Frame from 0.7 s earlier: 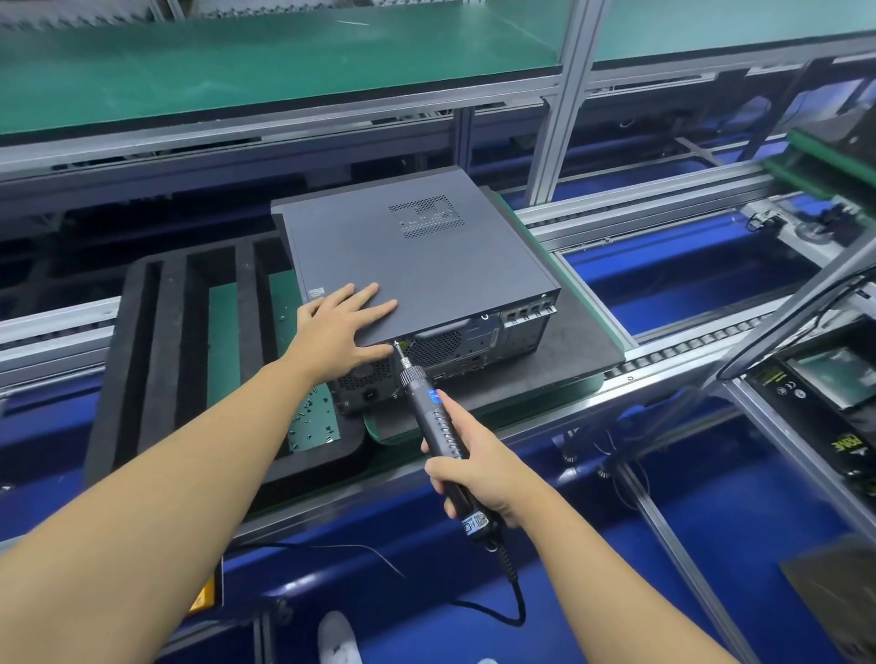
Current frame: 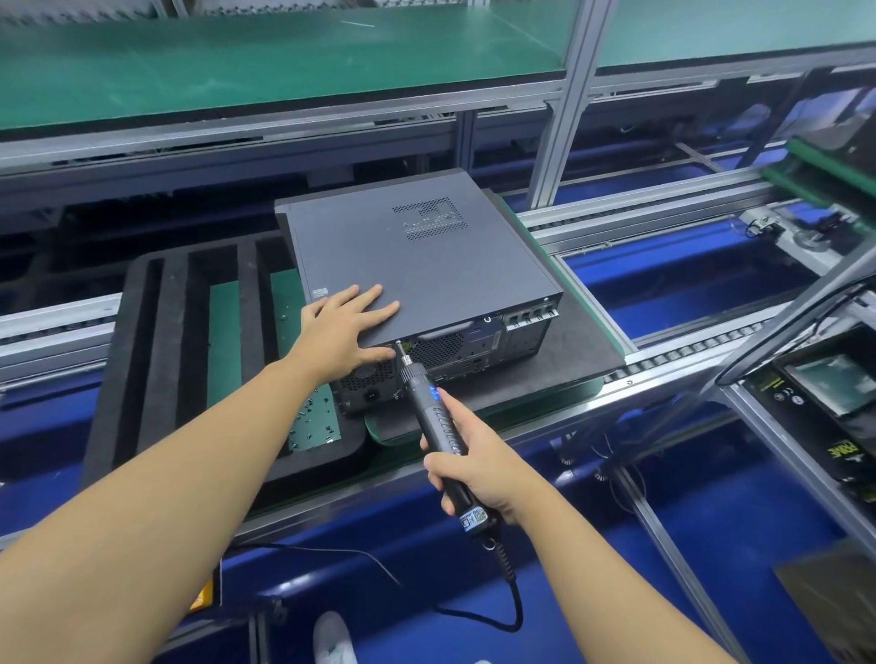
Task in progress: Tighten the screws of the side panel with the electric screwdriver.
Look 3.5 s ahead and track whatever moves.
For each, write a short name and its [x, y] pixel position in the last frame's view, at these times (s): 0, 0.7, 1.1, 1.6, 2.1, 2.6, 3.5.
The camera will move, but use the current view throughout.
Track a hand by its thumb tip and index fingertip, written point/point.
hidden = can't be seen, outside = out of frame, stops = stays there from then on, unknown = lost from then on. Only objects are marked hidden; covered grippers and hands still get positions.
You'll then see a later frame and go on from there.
black electric screwdriver: [442, 437] [458, 453] [363, 416] [57, 569] outside outside outside
left hand: [395, 349]/[396, 299] [402, 343]/[399, 302] [292, 362]/[311, 365] [47, 538]/[84, 524] outside outside outside
right hand: [422, 467]/[422, 388] [444, 488]/[437, 403] [356, 432]/[342, 362] [59, 579]/[51, 514] outside outside [215, 608]/[163, 581]

